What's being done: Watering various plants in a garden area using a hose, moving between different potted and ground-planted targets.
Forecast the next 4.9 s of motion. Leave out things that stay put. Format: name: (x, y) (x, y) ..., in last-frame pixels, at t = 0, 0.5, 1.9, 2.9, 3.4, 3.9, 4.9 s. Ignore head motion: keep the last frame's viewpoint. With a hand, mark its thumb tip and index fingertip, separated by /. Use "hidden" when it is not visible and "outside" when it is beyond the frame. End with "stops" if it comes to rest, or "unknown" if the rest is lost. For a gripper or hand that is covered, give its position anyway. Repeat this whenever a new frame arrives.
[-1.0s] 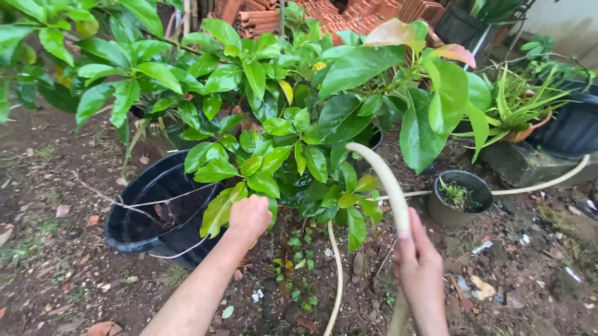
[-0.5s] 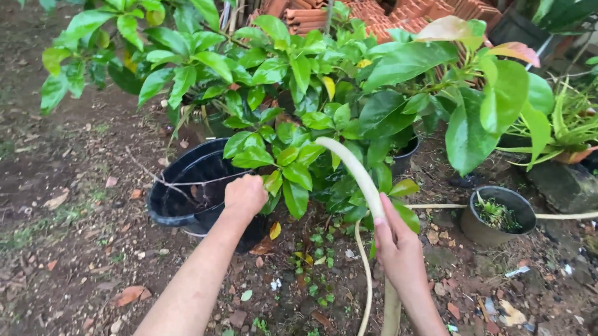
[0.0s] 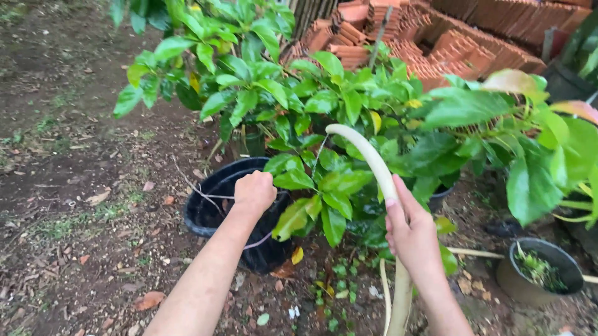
cream garden hose: (392, 203) (302, 120) (302, 86) (347, 114) (335, 95) (292, 71) (201, 66)
left hand: (269, 188)/(265, 188) (197, 125)/(193, 126) (190, 105)/(189, 109) (204, 112)/(204, 116) (204, 112)/(202, 114) (179, 96)/(178, 99) (128, 65)/(125, 66)
right hand: (390, 204)/(394, 175) (281, 60)/(285, 43) (272, 38)/(275, 30) (316, 75)/(317, 63) (307, 46)/(311, 38) (264, 16)/(265, 6) (167, 36)/(167, 23)

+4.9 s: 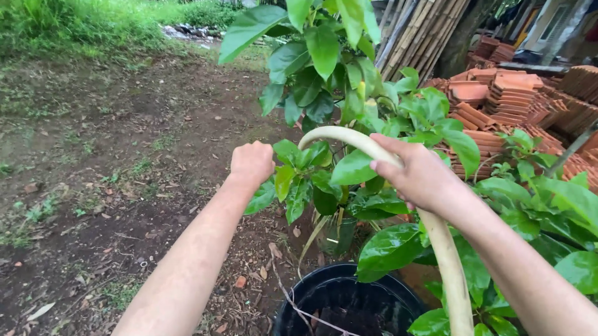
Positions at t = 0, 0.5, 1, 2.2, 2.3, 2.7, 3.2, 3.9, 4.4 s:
cream garden hose: (433, 222) (401, 227) (406, 217) (386, 203) (380, 203) (399, 210) (378, 199) (551, 209) (543, 206)
left hand: (268, 163)/(263, 162) (274, 165)/(269, 163) (280, 167)/(273, 163) (273, 170)/(268, 167) (271, 170)/(266, 169) (281, 171)/(276, 166) (270, 171)/(264, 168) (340, 156)/(336, 154) (352, 161)/(349, 159)
right hand: (380, 165)/(373, 140) (342, 174)/(339, 151) (367, 159)/(370, 132) (346, 145)/(347, 123) (339, 144)/(341, 123) (360, 149)/(363, 129) (335, 141)/(339, 121) (520, 126)/(531, 97) (518, 120)/(537, 88)

